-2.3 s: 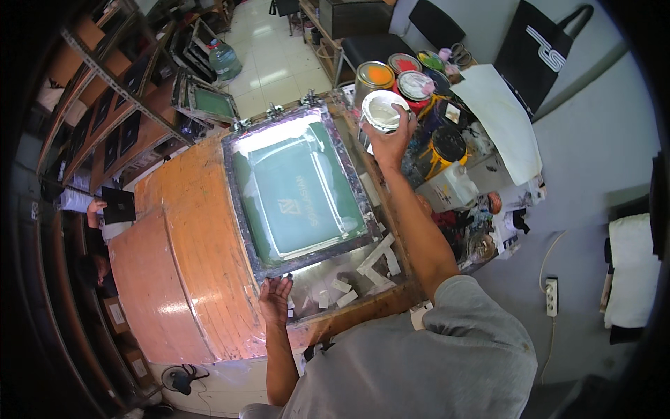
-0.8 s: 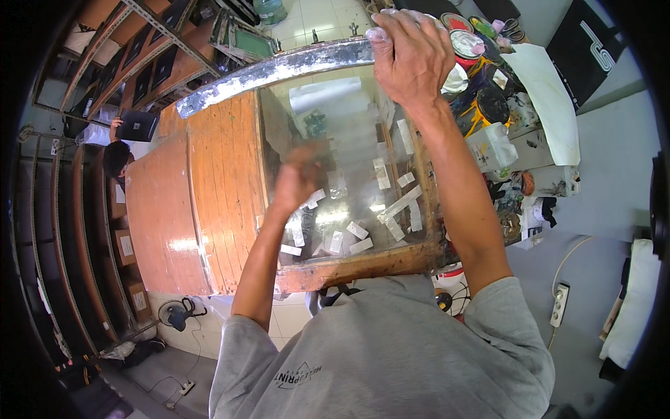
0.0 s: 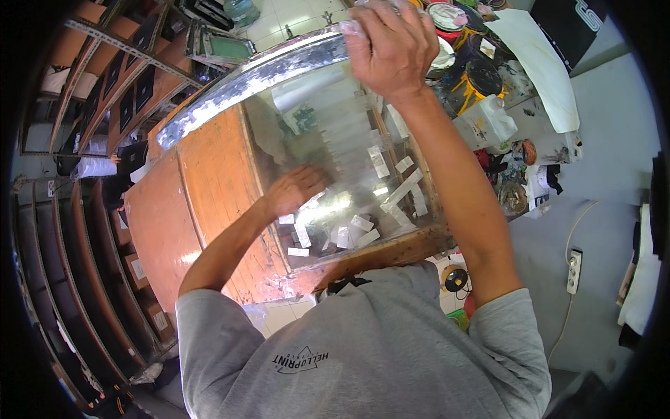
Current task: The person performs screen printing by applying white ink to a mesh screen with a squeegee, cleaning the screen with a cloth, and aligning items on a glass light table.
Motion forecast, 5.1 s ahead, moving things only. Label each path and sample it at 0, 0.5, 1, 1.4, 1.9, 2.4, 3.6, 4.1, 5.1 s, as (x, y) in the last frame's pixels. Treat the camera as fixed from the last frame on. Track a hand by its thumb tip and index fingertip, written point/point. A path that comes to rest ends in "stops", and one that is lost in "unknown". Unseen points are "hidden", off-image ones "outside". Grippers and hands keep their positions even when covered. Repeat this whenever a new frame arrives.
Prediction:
screen printing frame with green mesh: (267, 75) (265, 71) (268, 76) (309, 111) (318, 123) stops
roll of tape: (451, 141) (451, 141) (451, 141) (451, 141) (451, 141) (409, 169) (398, 174) stops
small stained rag: hidden hidden hidden hidden (461, 211) (461, 211) (453, 185) (491, 185) hidden
left hand: (312, 191)/(323, 183) (293, 266)/(280, 246) (357, 160)/(345, 135) (290, 198)/(295, 181) (294, 198)/(304, 194) (286, 191)/(296, 188) (327, 219)/(333, 217) (318, 230)/(322, 225) (313, 231)/(323, 237)
right hand: (352, 28)/(360, 8) (359, 28)/(361, 9) (333, 50)/(348, 16) (367, 165)/(372, 136) (417, 196)/(419, 180) (404, 188)/(403, 179) (461, 183)/(462, 177) (487, 184)/(493, 176) (462, 10)/(459, 2)

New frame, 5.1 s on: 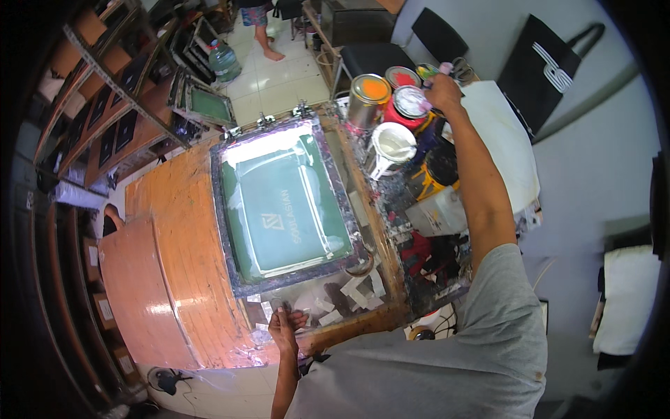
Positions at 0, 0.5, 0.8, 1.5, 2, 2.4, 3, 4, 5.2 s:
white wiping cloth: (445, 69) (417, 91) (424, 74) (311, 201) (311, 201) (311, 201) (311, 201) (311, 201) hidden
translucent plastic jug: (438, 214) (438, 214) (438, 214) (438, 214) (410, 216) (385, 243) (394, 250) (428, 219) hidden
right hand: (427, 91)/(425, 83) (421, 90)/(419, 86) (424, 77)/(422, 74) (368, 214)/(402, 193) (405, 221)/(428, 187) (360, 230)/(361, 193) (366, 242)/(367, 205) (470, 258)/(500, 243) (273, 277)/(274, 272)

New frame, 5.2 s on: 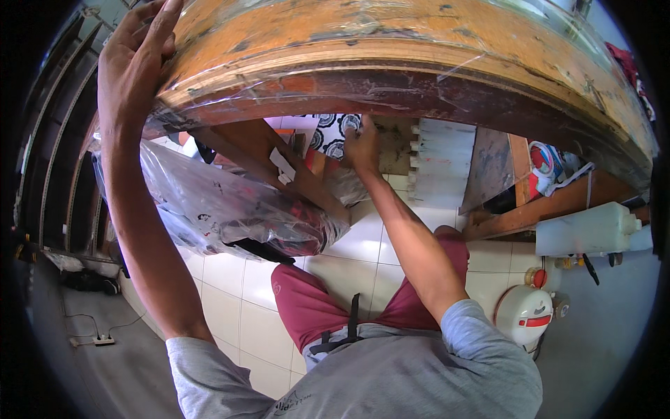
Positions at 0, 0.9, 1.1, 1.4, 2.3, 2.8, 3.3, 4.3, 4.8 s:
left hand: (174, 11)/(160, 11) (167, 3)/(167, 14) outside/(168, 10) (157, 10)/(154, 11) (140, 18)/(144, 30) (143, 19)/(147, 31) (146, 20)/(146, 27) (28, 164)/(151, 99) unknown
right hand: (346, 125)/(351, 122) (336, 80)/(338, 72) (334, 82)/(336, 74) (338, 123)/(341, 114) (384, 175)/(388, 167) (399, 136)/(403, 127) (383, 115)/(392, 106) (569, 295)/(583, 269) unknown

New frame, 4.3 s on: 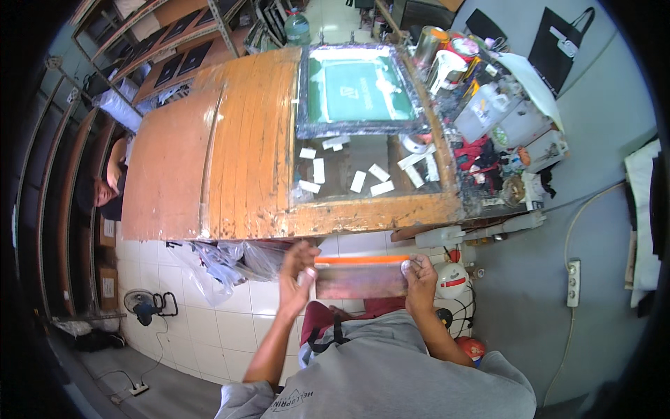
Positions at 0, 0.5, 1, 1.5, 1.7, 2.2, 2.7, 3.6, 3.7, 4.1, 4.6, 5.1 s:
squeegee with orange blade: (361, 277) (364, 157) (359, 111) (365, 131) (386, 173) (394, 277) (362, 227) hidden hidden hidden hidden hidden
left hand: (314, 266)/(306, 246) (333, 164)/(346, 174) (291, 199)/(275, 196) (299, 208)/(280, 197) (297, 202)/(283, 193) (286, 303)/(274, 296) (218, 204)/(208, 195) (224, 197)/(208, 190) (224, 200)/(208, 192) (225, 197)/(216, 196) (228, 199)/(216, 192) (239, 205)/(225, 201)
right hand: (403, 265)/(407, 258) (382, 176)/(369, 153) (373, 121)/(360, 105) (382, 141)/(382, 125) (398, 180)/(393, 165) (398, 275)/(400, 267) (363, 215)/(369, 210) (287, 176)/(285, 167) (283, 184)/(280, 173) (281, 216)/(272, 207) (292, 207)/(286, 194) (372, 286)/(362, 278)

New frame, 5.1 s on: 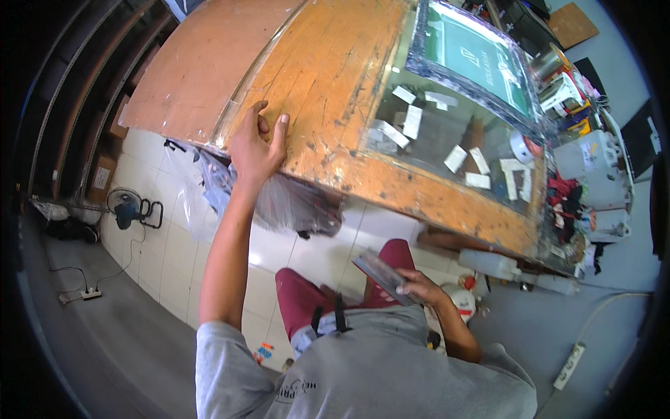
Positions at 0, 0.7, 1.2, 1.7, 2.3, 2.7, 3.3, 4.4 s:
white wiping cloth: (512, 67) (512, 67) (512, 67) (512, 67) (490, 82) (474, 87) (463, 50) (456, 45)
metal squeegee with red blade: (383, 277) (455, 244) (530, 127) (532, 101) (336, 102) (323, 126) (330, 139) (333, 136)
left hand: (283, 119)/(265, 107) (421, 253)/(424, 243) (491, 119)/(497, 128) (511, 78)/(509, 96) (318, 95)/(325, 93) (311, 126)/(320, 117) (315, 130)/(325, 126) (316, 135)/(328, 128)
right hand: (399, 288)/(390, 273) (489, 263)/(469, 224) (561, 143)/(564, 98) (558, 120)/(556, 94) (498, 94)/(491, 86) (481, 92)/(477, 90) (466, 61)/(459, 56) (460, 60)/(453, 53)

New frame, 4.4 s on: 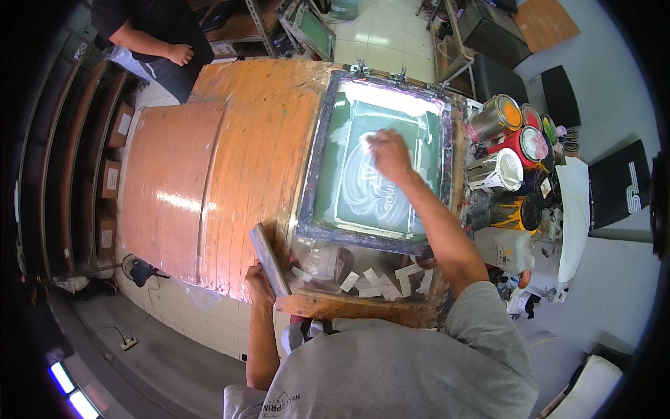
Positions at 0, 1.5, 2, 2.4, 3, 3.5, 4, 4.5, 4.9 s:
white wiping cloth: (367, 141) (366, 147) (397, 173) (417, 172) (408, 187) stops
metal squeegee with red blade: (270, 261) (274, 262) (284, 252) stops
left hand: (258, 266)/(266, 253) (263, 265)/(272, 254) (273, 256)/(278, 253) (275, 255)/(282, 247) stops
right hand: (373, 157)/(365, 150) (378, 152)/(368, 149) (403, 182)/(392, 178) (422, 180)/(413, 172) (412, 193)/(403, 183) stops

